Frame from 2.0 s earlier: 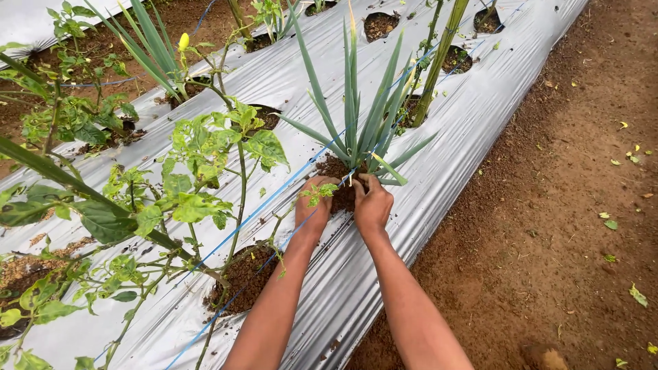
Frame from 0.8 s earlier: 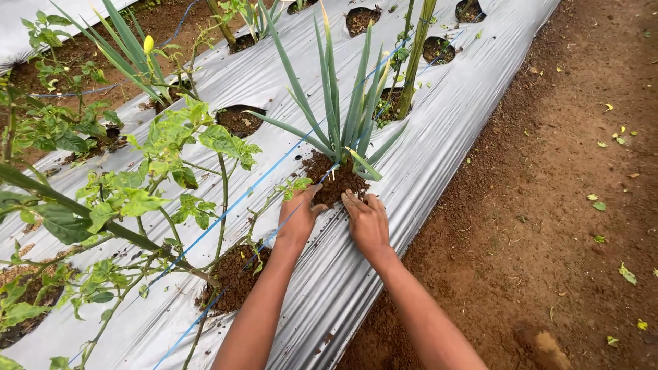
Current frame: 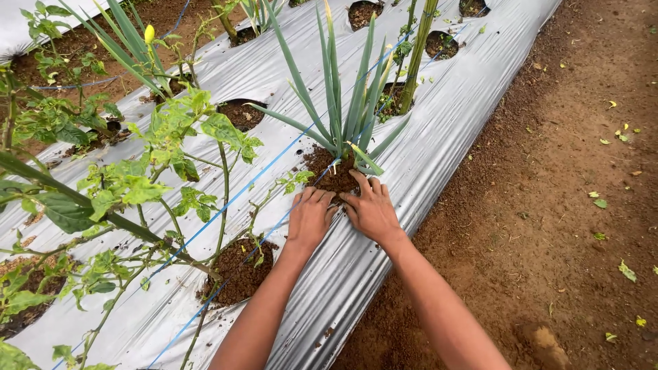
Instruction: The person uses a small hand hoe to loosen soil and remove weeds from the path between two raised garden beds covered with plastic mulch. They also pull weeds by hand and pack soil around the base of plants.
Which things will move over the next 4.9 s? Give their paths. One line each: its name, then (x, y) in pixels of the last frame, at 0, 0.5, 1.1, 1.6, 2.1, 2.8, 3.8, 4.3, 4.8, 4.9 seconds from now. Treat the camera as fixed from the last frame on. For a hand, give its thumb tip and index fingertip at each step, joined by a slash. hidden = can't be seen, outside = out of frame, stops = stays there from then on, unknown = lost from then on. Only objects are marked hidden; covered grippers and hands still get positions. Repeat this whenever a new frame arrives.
small hand hoe with wooden handle: (548, 348) (548, 348) (548, 348) (548, 348) (548, 348) (548, 348) (548, 348) (548, 348) outside outside
left hand: (336, 208)/(333, 194) (342, 206)/(335, 190) (321, 194)/(329, 178) (324, 195)/(327, 180) (328, 194)/(324, 179) (323, 192)/(323, 165) (323, 189)/(323, 170) (331, 204)/(316, 178) (438, 301)/(448, 294) (421, 322)/(414, 296)
right hand: (347, 207)/(342, 197) (347, 199)/(349, 193) (339, 200)/(327, 187) (359, 197)/(354, 182) (333, 208)/(328, 182) (326, 216)/(331, 188) (337, 215)/(334, 188) (474, 296)/(487, 300) outside (514, 367)/outside

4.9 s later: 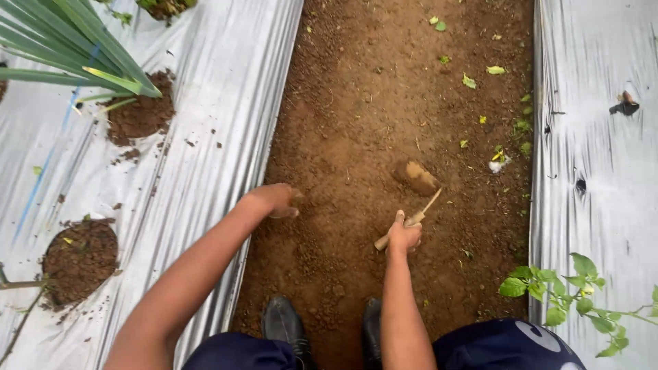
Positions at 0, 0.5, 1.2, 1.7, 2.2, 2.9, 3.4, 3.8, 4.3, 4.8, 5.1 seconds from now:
small hand hoe with wooden handle: (416, 215) (417, 206) (482, 191) (444, 216) (435, 226) (433, 236) (457, 229) (454, 239) stops
left hand: (303, 218)/(297, 198) (368, 142)/(364, 142) (394, 130)/(391, 125) (425, 144)/(426, 139) (405, 142)/(400, 136) (538, 162)/(539, 157) (520, 149)/(514, 149) (518, 172)/(501, 151) (516, 158)/(506, 156) (495, 144)/(478, 141) (492, 143)/(478, 144)
right hand: (398, 212)/(407, 225) (409, 202)/(404, 208) (476, 193)/(464, 197) (430, 210)/(421, 217) (418, 216)/(413, 219) (410, 223)/(410, 231) (449, 223)/(442, 222) (449, 229)/(440, 231) outside outside outside

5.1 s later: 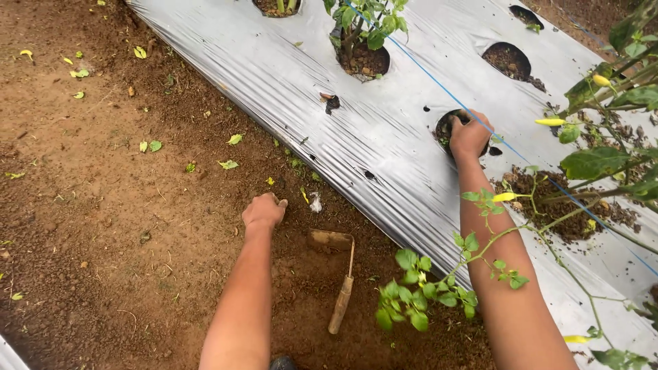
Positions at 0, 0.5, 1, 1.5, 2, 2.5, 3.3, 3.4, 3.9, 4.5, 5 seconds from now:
small bunch of green weeds: (448, 134) (445, 140) (464, 130) (461, 137) (449, 140) (431, 208) (369, 251) (374, 255) (391, 269) (393, 286) (381, 294)
small crumpled white scrap: (316, 203) (316, 203) (316, 203) (316, 203) (316, 203) (316, 203) (312, 205) (314, 205) (383, 256) (381, 269) (379, 281)
left hand: (285, 204)/(279, 210) (288, 206)/(284, 210) (288, 203)/(285, 210) (290, 207)/(288, 211) (289, 211)/(287, 213) (303, 215)/(297, 197) (322, 214)/(313, 203) (317, 210)/(315, 206) (378, 272)/(384, 251) (346, 241)/(347, 229) (296, 205)/(296, 201)
right hand: (455, 117)/(461, 114) (448, 146)/(442, 135) (462, 135)/(461, 131) (461, 141)/(459, 137) (453, 142)/(450, 137) (413, 200)/(415, 201) (366, 252)/(368, 246) (364, 254)/(364, 248) (385, 267)/(388, 264) (387, 291)/(416, 283) (339, 288)/(336, 298)

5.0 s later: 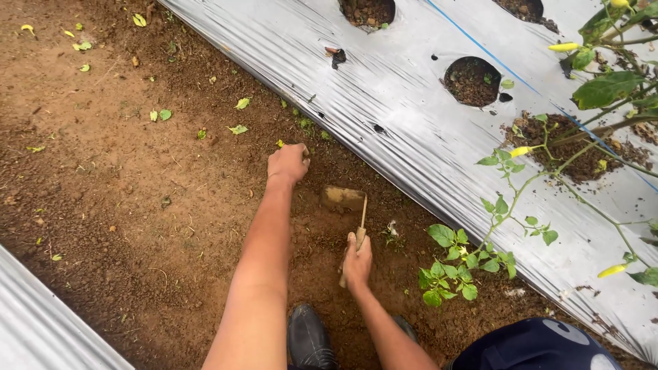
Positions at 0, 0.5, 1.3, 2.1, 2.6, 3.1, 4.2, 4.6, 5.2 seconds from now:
small hand hoe with wooden handle: (359, 228) (324, 170) (303, 152) (280, 137) (346, 218) (280, 140) (286, 161) (353, 223) (320, 167)
left hand: (306, 162)/(306, 159) (268, 161)/(266, 157) (256, 153)/(250, 137) (236, 144)/(229, 128) (253, 138)/(247, 123) (256, 138)/(252, 121) (252, 142)/(248, 124) (266, 153)/(261, 145) (260, 165)/(259, 147)
right hand: (352, 235)/(350, 245) (326, 180)/(331, 180) (302, 159)/(306, 163) (285, 145)/(283, 155) (356, 238)/(354, 248) (282, 150)/(286, 166) (289, 171)/(296, 181) (361, 245)/(360, 255) (313, 190)/(319, 195)

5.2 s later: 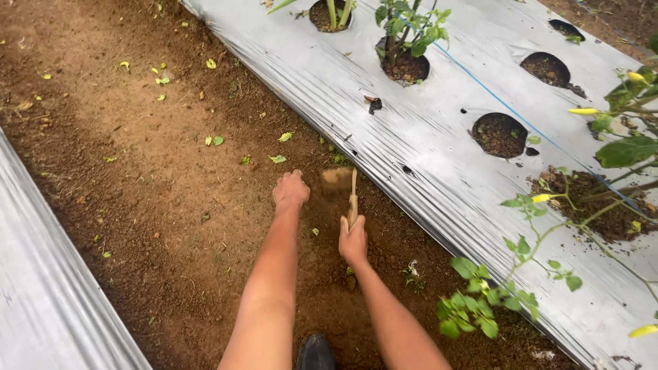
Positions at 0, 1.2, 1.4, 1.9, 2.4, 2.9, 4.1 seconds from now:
small hand hoe with wooden handle: (351, 198) (360, 283) (365, 269) (362, 286) (369, 238) (373, 250) (362, 270)
left hand: (298, 190)/(299, 174) (319, 192)/(321, 185) (322, 193)/(326, 189) (307, 201)/(309, 192) (280, 211)/(281, 209) (309, 211)/(308, 206) (318, 218)/(320, 215)
right hand: (344, 217)/(348, 223) (344, 296)/(341, 301) (355, 273)/(352, 278) (352, 290)/(352, 297) (356, 251)/(377, 250) (355, 261)/(361, 257) (346, 285)/(361, 288)

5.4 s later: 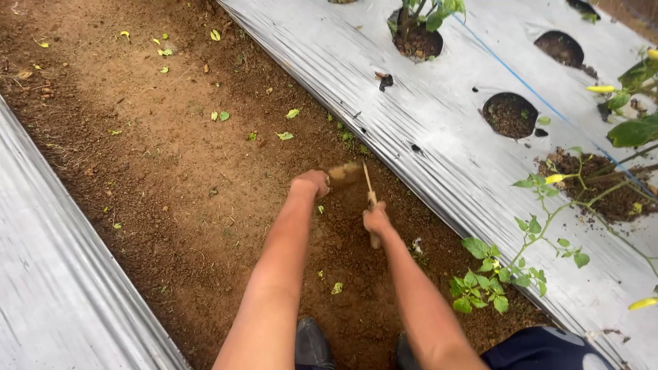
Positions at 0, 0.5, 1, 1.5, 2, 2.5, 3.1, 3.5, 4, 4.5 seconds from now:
small hand hoe with wooden handle: (368, 194) (370, 230) (381, 239) (394, 234) (380, 251) (385, 254) (349, 181) (364, 224) (340, 183) (387, 236)
left hand: (326, 194)/(324, 192) (325, 191)/(324, 189) (320, 197)/(319, 194) (326, 192)/(326, 190) (328, 189)/(328, 187) (319, 195)/(317, 192) (310, 189)/(312, 189) (300, 195)/(300, 190) (329, 229)/(306, 210) (343, 263)/(321, 226)
right hand: (363, 214)/(375, 208) (362, 249)/(370, 246) (372, 256)/(376, 258) (380, 245)/(394, 249) (358, 259)/(373, 261) (368, 263)/(374, 269) (344, 194)/(346, 193) (366, 243)/(372, 238) (339, 191)/(340, 193) (381, 248)/(382, 256)

